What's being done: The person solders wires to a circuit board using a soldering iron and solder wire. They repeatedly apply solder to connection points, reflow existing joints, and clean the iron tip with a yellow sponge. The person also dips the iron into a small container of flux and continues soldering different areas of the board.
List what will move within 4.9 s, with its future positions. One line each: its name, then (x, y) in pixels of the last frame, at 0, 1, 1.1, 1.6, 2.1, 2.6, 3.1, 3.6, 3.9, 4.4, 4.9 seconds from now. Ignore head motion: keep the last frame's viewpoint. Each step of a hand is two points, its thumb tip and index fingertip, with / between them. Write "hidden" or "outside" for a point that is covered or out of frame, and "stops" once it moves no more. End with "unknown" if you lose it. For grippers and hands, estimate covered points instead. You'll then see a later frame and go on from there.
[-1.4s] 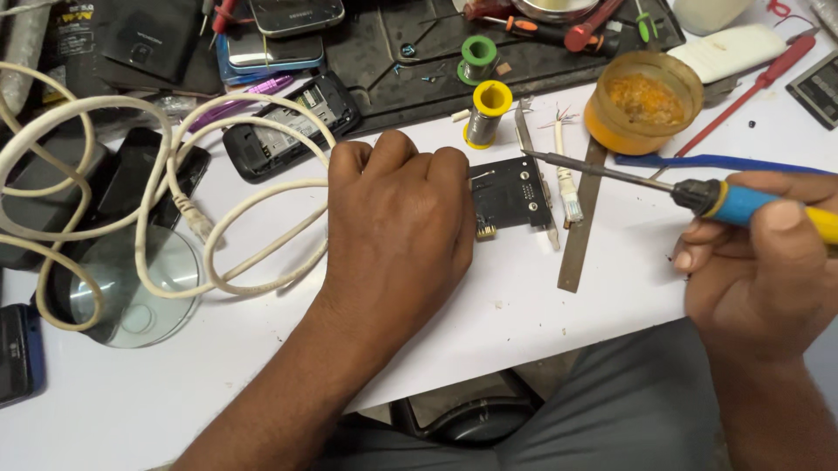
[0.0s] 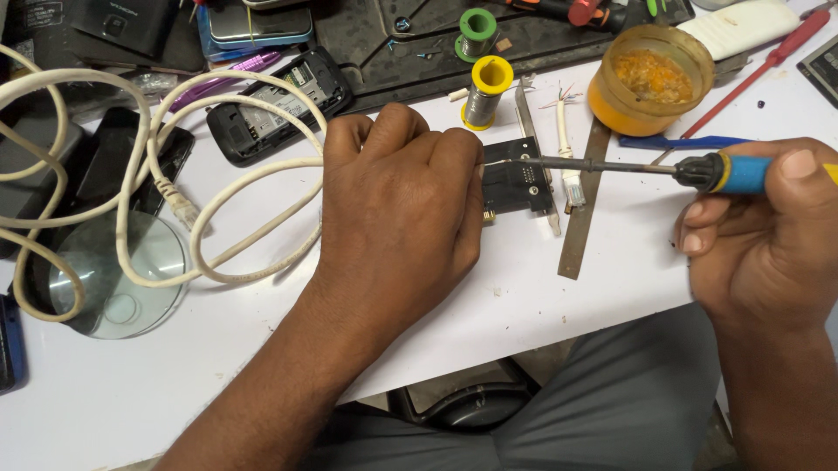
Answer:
blue and yellow soldering iron: (733, 174) (729, 176) (732, 178) (733, 169) (729, 168) (732, 168) (732, 165) (732, 165) (732, 165) (740, 166) (715, 189)
left hand: (474, 167)/(463, 172) (468, 174)/(458, 184) (469, 174)/(458, 184) (477, 165)/(466, 173) (480, 162)/(467, 171) (479, 162)/(466, 171) (480, 161)/(467, 170) (478, 162)/(464, 174) (479, 163)/(462, 174) (471, 164)/(460, 170) (448, 168)/(442, 176)
right hand: (789, 167)/(729, 201) (778, 172)/(729, 202) (779, 173)/(730, 203) (792, 161)/(720, 201) (791, 155)/(713, 200) (795, 157)/(717, 199) (796, 154)/(715, 198) (796, 152)/(714, 196) (796, 151)/(714, 198) (797, 157)/(722, 203) (760, 194)/(733, 200)

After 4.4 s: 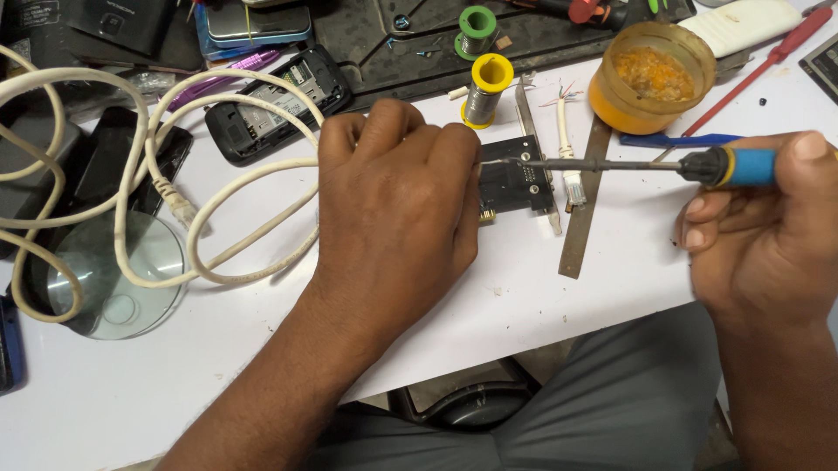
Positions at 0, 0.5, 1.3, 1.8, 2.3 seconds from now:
blue and yellow soldering iron: (741, 166) (716, 189) (711, 193) (801, 155) outside
left hand: (471, 164)/(460, 169) (448, 168)/(442, 176) (449, 169)/(443, 177) (451, 167)/(441, 176) (441, 172)/(431, 174)
right hand: (798, 157)/(723, 203) (761, 194)/(734, 200) (754, 201)/(728, 199) outside/(785, 162) (624, 116)/(730, 12)

